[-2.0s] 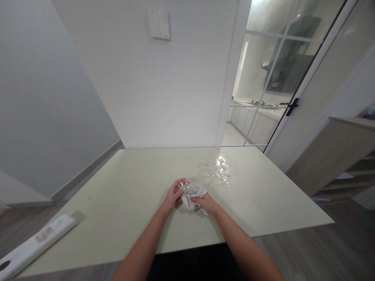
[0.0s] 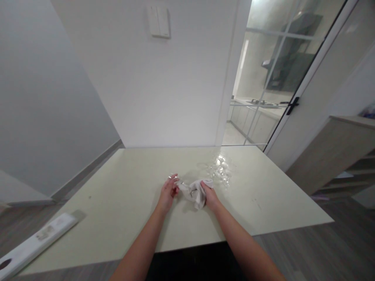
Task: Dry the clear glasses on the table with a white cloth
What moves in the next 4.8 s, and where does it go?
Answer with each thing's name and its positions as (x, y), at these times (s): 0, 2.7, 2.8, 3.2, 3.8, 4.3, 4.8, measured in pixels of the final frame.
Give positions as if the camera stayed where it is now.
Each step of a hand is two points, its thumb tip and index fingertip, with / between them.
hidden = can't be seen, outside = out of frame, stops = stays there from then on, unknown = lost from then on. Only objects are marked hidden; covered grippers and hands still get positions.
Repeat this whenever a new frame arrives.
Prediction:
white cloth: (197, 193) hidden (183, 201) (192, 194) stops
clear stemmed glass: (182, 187) (216, 179) stops
left hand: (173, 180)/(176, 175) (218, 178)/(211, 170) (213, 180)/(209, 173) (199, 186)/(200, 183) (196, 185)/(199, 183) stops

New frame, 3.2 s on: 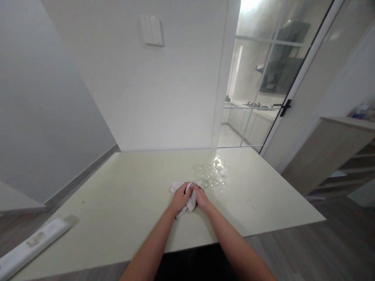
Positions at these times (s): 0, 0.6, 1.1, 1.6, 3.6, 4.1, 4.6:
white cloth: (187, 197) (187, 197) (187, 197) (187, 196) (175, 192) hidden hidden
clear stemmed glass: hidden hidden hidden hidden (213, 170) (210, 173) (196, 175)
left hand: (194, 188)/(196, 185) (191, 187)/(194, 185) (191, 187)/(194, 185) (191, 188)/(193, 186) (215, 168)/(219, 164) (213, 168)/(214, 168) (200, 169)/(200, 167)

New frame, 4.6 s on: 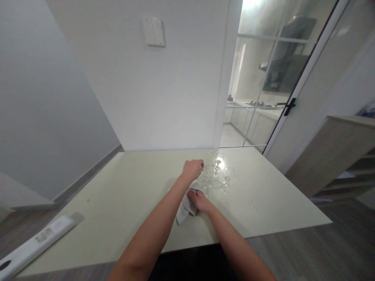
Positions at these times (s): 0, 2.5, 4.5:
white cloth: hidden (176, 198) (183, 206)
clear stemmed glass: hidden (220, 175) (141, 206)
left hand: (201, 169)/(202, 168) (225, 172)/(230, 167) (138, 198)/(136, 198)

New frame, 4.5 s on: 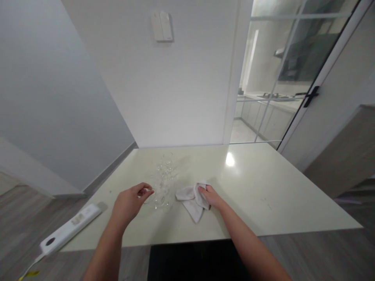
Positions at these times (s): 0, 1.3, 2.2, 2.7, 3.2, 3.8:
left hand: (153, 191)/(150, 191) (147, 176)/(143, 168) (203, 205)/(200, 189) (203, 205)/(200, 190) (203, 205)/(200, 190) (202, 204)/(200, 196)

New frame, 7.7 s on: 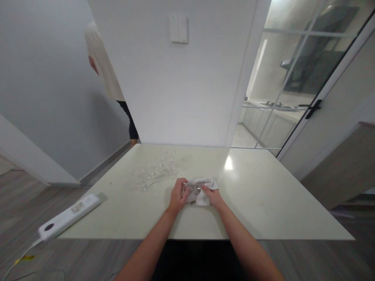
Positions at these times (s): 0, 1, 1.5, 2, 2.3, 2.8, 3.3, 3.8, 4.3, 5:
clear stemmed glass: (195, 190) (190, 186) (195, 190) (195, 188) (193, 186) (195, 189) (188, 181) (208, 178) (191, 189) (193, 184)
left hand: (189, 188)/(188, 183) (178, 179)/(180, 186) (183, 182)/(184, 188) (181, 182)/(182, 189) (178, 180)/(179, 187) (181, 180)/(182, 188) (174, 178)/(177, 185) (203, 190)/(203, 189) (191, 186)/(186, 183) (190, 184)/(189, 178)
right hand: (201, 186)/(200, 183) (203, 186)/(200, 183) (206, 186)/(199, 183) (210, 182)/(196, 187) (207, 182)/(196, 184) (207, 184)/(196, 185) (204, 187)/(201, 181) (205, 186)/(205, 181) (195, 199)/(193, 192) (198, 193)/(197, 188)

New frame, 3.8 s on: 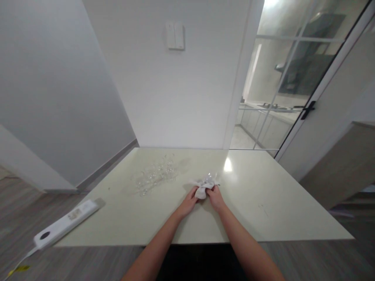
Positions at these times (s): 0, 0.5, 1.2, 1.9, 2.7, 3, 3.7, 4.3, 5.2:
white cloth: (203, 188) (197, 195) (198, 198) (198, 198) (198, 198) (197, 198) (196, 199) (205, 183) (201, 188)
clear stemmed glass: (207, 180) (191, 192) (192, 187) (193, 187) (193, 187) (192, 187) (192, 187) (193, 185) (190, 184)
left hand: (203, 193)/(203, 192) (190, 189)/(185, 186) (190, 187)/(188, 181) (192, 189)/(190, 181) (193, 189)/(191, 181) (191, 189)/(190, 182) (193, 189)/(191, 183) (186, 184)/(186, 179) (188, 186)/(184, 177)
right hand: (204, 188)/(205, 183) (194, 202)/(193, 195) (197, 196)/(197, 190) (197, 196)/(196, 190) (196, 197)/(195, 190) (196, 197)/(195, 192) (196, 197)/(195, 194) (209, 182)/(206, 181) (201, 188)/(201, 187)

